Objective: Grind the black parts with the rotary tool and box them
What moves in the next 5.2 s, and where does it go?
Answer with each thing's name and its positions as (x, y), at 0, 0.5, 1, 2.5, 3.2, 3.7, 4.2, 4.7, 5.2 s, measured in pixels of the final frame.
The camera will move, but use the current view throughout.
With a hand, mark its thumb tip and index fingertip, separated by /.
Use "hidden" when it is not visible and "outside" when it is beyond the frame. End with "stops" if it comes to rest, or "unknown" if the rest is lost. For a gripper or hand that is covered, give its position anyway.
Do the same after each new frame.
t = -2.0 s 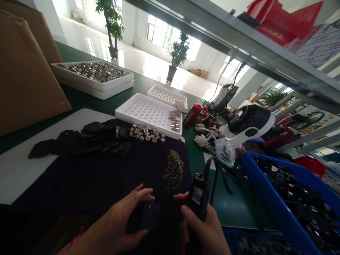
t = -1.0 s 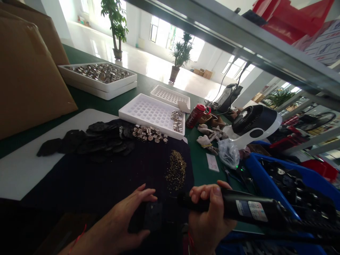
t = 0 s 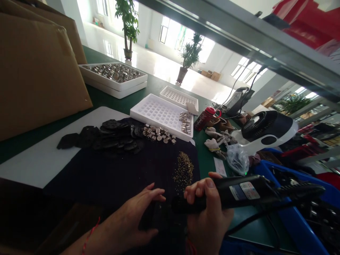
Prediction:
black electric rotary tool: (227, 194) (227, 195) (219, 207) (251, 214) (224, 209) (217, 215) (218, 222) (251, 213) (244, 206)
right hand: (208, 175)/(209, 174) (206, 177)/(208, 177) (191, 184)/(195, 194) (232, 190)/(236, 191) (202, 187)/(205, 186) (189, 188)/(195, 195) (190, 193)/(195, 199) (233, 189)/(237, 191) (226, 182)/(230, 184)

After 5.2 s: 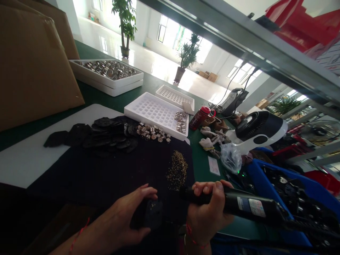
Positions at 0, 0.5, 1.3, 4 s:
black electric rotary tool: (233, 203) (231, 201) (216, 210) hidden
left hand: (138, 224)/(155, 192) (140, 225)/(155, 193) (141, 229)/(157, 192) (145, 132)/(144, 127)
right hand: (217, 180)/(221, 182) (213, 178)/(218, 179) (194, 186)/(199, 186) unknown

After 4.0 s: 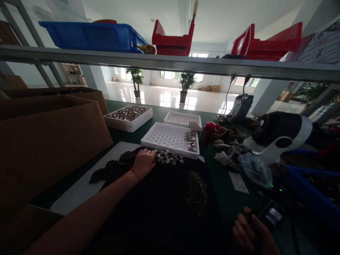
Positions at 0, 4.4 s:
left hand: (160, 158)/(159, 153) outside/(173, 205)

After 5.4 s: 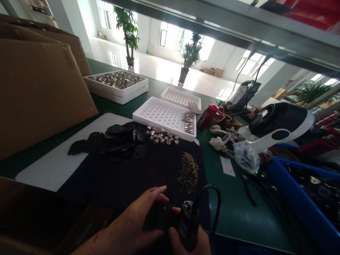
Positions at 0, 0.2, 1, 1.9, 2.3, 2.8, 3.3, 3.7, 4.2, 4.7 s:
black electric rotary tool: (188, 222) (188, 221) (229, 221) (242, 203) (250, 207) (242, 211) (236, 217) (219, 214) (266, 233) (245, 200)
left hand: (151, 228)/(165, 189) (151, 229)/(166, 191) (149, 228)/(166, 192) (149, 226)/(167, 193) stops
right hand: (170, 225)/(173, 212) (171, 226)/(173, 211) (214, 211)/(212, 205) (224, 179)/(229, 178) (230, 182)/(234, 181) (220, 187)/(220, 182) (210, 191)/(213, 193) (189, 187)/(195, 198) (231, 198)/(237, 196) (224, 177)/(228, 179)

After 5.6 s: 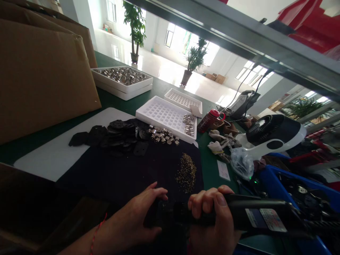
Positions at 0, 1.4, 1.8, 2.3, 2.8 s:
black electric rotary tool: (239, 213) (220, 228) (249, 210) (239, 195) (250, 216)
right hand: (217, 190)/(218, 190) (194, 196)/(199, 205) (231, 185)/(235, 187) (224, 175)/(226, 179) (230, 189)/(233, 191)

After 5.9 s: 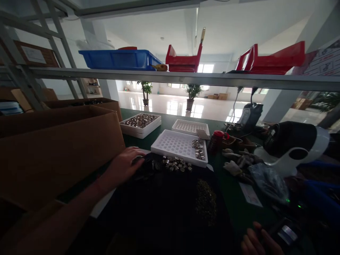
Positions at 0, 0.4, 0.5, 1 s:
small silver metal cylinder: hidden hidden (170, 160) (183, 238)
left hand: (142, 156)/(143, 155) (174, 162)/(173, 157) (173, 162)/(173, 159) (181, 233)/(185, 239)

